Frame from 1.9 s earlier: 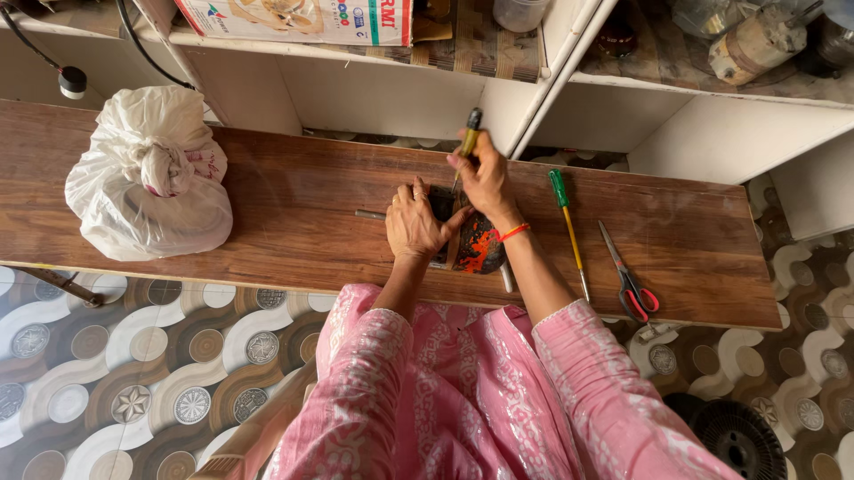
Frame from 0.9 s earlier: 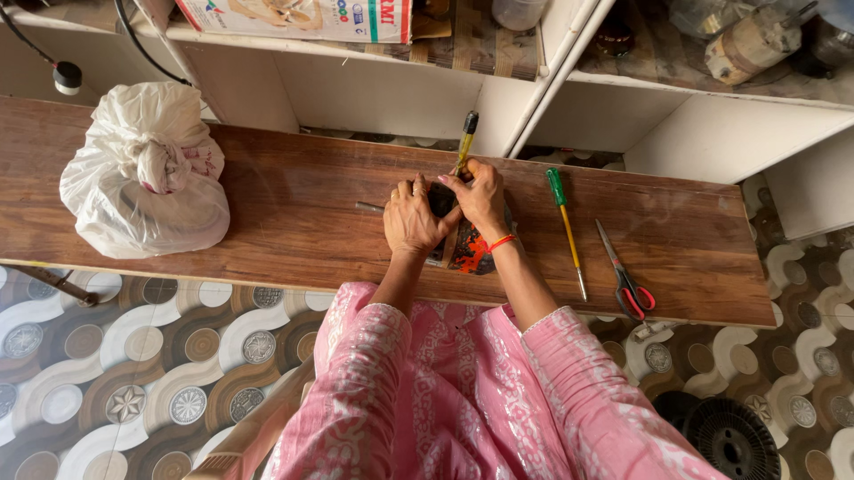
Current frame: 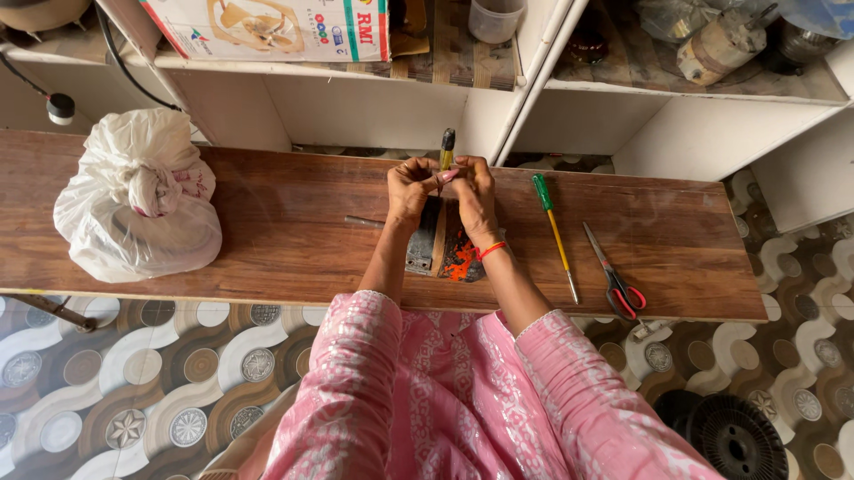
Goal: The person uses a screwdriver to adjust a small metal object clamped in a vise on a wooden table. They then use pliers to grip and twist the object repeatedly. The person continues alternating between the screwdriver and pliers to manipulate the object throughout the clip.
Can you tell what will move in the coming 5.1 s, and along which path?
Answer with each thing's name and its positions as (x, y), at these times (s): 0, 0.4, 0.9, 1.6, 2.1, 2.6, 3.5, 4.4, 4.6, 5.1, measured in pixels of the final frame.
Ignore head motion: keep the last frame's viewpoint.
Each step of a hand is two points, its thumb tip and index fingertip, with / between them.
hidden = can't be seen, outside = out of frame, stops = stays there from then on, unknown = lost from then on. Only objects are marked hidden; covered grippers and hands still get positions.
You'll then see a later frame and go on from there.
yellow-handled screwdriver with black cap: (446, 163) (446, 161) (445, 162) (448, 162) (449, 161) (449, 160) (449, 159) (451, 162) (464, 164) (457, 161)
left hand: (448, 171)/(440, 168) (448, 174)/(442, 170) (451, 179)/(430, 170) (449, 176)/(434, 163) (449, 182)/(442, 167) (445, 181)/(447, 165) (453, 176)/(439, 149) (451, 179)/(441, 171) (448, 180)/(442, 165) (445, 184)/(429, 148)
right hand: (455, 172)/(456, 161) (452, 164)/(436, 157) (440, 174)/(440, 168) (437, 174)/(437, 171) (439, 172)/(441, 173) (442, 171)/(444, 173) (450, 168)/(441, 162) (434, 176)/(446, 175) (443, 170)/(449, 163) (444, 172)/(441, 169)

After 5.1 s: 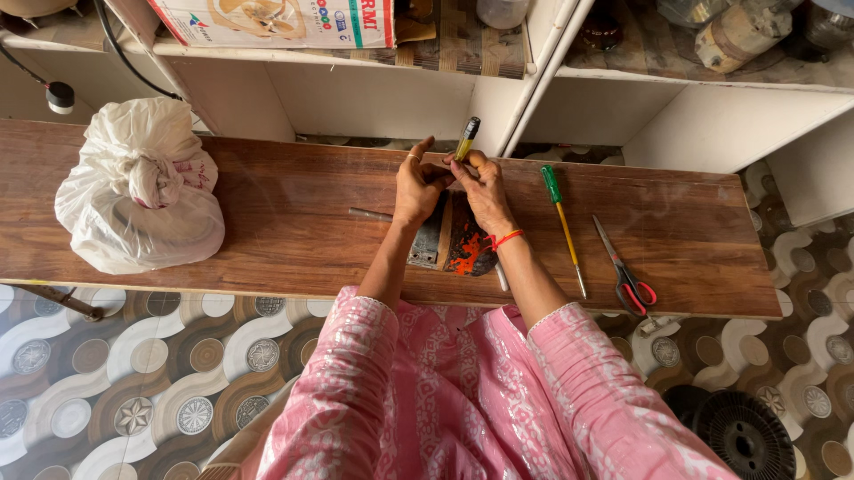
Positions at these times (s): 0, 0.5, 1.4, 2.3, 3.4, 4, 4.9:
yellow-handled screwdriver with black cap: (462, 152) (459, 157) (457, 154) (456, 157) (451, 151) (423, 142) (442, 151)
left hand: (449, 176)/(433, 139) (449, 180)/(446, 169) (453, 177)/(446, 162) (449, 174)/(445, 154) (446, 177)/(450, 163) (429, 159)/(425, 154) (437, 174)/(437, 160)
right hand: (449, 163)/(446, 161) (435, 171)/(447, 168) (438, 167)/(449, 165) (437, 170)/(450, 168) (451, 156)/(449, 158) (465, 151)/(450, 157) (442, 156)/(431, 141)

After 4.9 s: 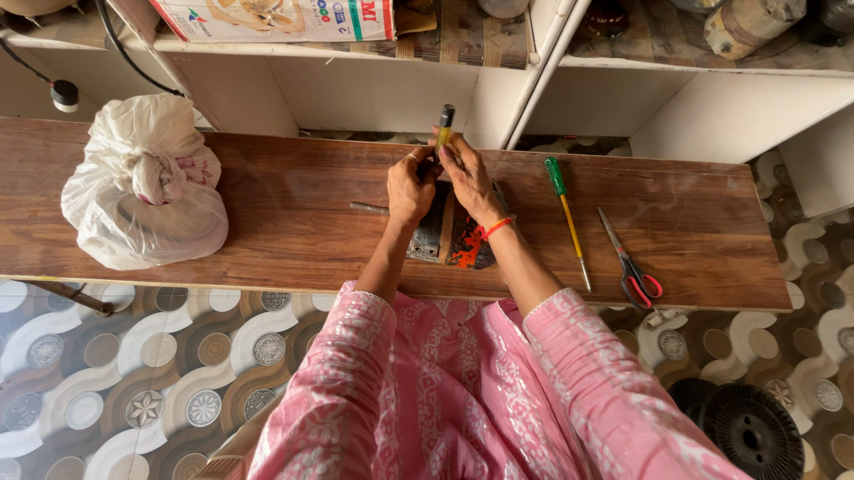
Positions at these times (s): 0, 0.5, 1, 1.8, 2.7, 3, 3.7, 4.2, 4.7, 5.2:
right hand: (441, 146)/(430, 131) (430, 157)/(439, 152) (430, 150)/(431, 145) (426, 149)/(435, 151) (431, 145)/(426, 141) (425, 155)/(438, 151) (422, 158)/(440, 154) (423, 157)/(438, 155) (426, 149)/(429, 152) (428, 149)/(426, 146)

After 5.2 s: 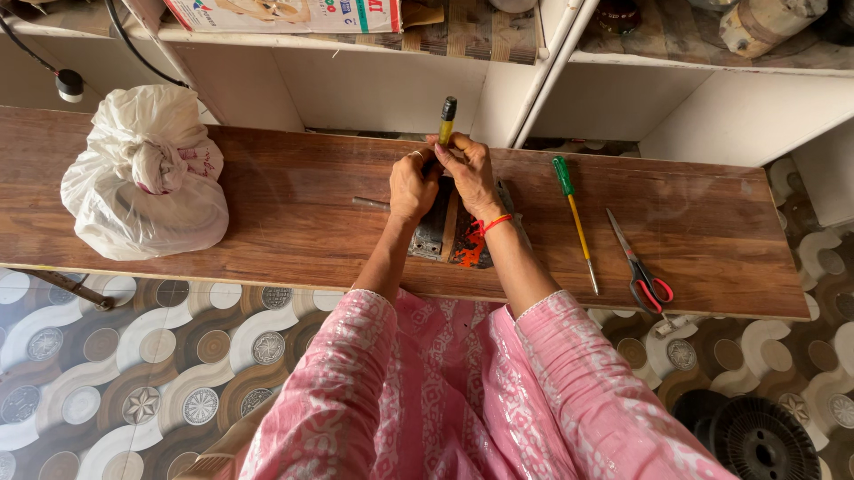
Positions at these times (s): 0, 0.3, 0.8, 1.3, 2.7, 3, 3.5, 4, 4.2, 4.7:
yellow-handled screwdriver with black cap: (444, 136) (446, 141) (443, 139) (441, 139) (440, 138) (420, 135) (417, 143) (413, 138) (417, 139) (425, 136)
left hand: (440, 162)/(438, 157) (441, 165)/(436, 156) (436, 161)/(437, 158) (436, 161)/(435, 157) (440, 160)/(441, 157) (433, 149)/(430, 154) (438, 154)/(431, 156) (430, 151)/(425, 151) (434, 155)/(429, 157) (442, 139)/(433, 154)
right hand: (435, 148)/(433, 146) (427, 155)/(444, 153) (432, 150)/(439, 152) (432, 151)/(432, 145) (439, 149)/(443, 153) (472, 135)/(460, 142) (474, 183)/(475, 169) (474, 183)/(476, 174) (474, 183)/(473, 174) (461, 188)/(468, 176)

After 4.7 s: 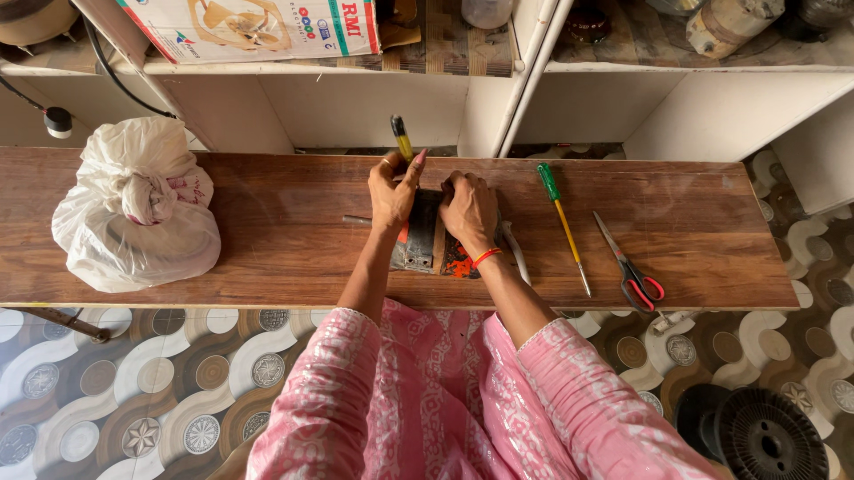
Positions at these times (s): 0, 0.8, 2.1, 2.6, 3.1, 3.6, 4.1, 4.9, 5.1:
yellow-handled screwdriver with black cap: (407, 152) (406, 142) (410, 146) (421, 140) (424, 144) (423, 145) (428, 149) (427, 147) (434, 152)
left hand: (423, 155)/(417, 169) (396, 100)/(409, 98) (406, 109)/(422, 113) (410, 100)/(429, 125) (410, 106)/(429, 123) (419, 109)/(425, 124) (439, 111)/(421, 118) (435, 112)/(431, 122) (427, 116)/(450, 132)

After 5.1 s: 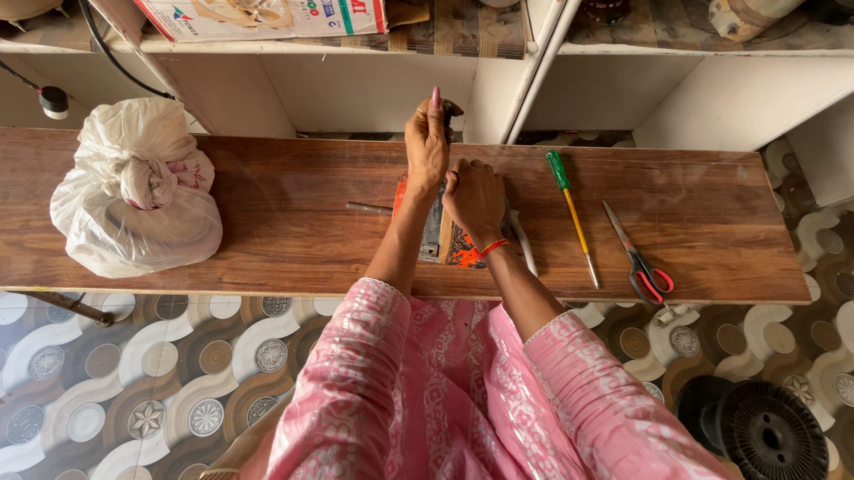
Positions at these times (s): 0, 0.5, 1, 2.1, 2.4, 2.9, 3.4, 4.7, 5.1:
yellow-handled screwdriver with black cap: (439, 136) (413, 142) (405, 141) (412, 146) (420, 144) (457, 138) (484, 143) (469, 158) (468, 150)
left hand: (433, 97)/(456, 115) (407, 104)/(419, 127) (403, 110)/(414, 131) (415, 116)/(421, 140) (431, 116)/(434, 125) (465, 113)/(473, 123) (420, 149)/(418, 155) (392, 167)/(399, 168) (390, 166)/(393, 174)
right hand: (450, 172)/(459, 179) (450, 171)/(457, 177) (449, 170)/(457, 179) (448, 171)/(458, 177) (446, 170)/(457, 178) (442, 177)/(446, 170) (457, 157)/(464, 169) (441, 176)/(451, 176) (441, 163)/(449, 164)

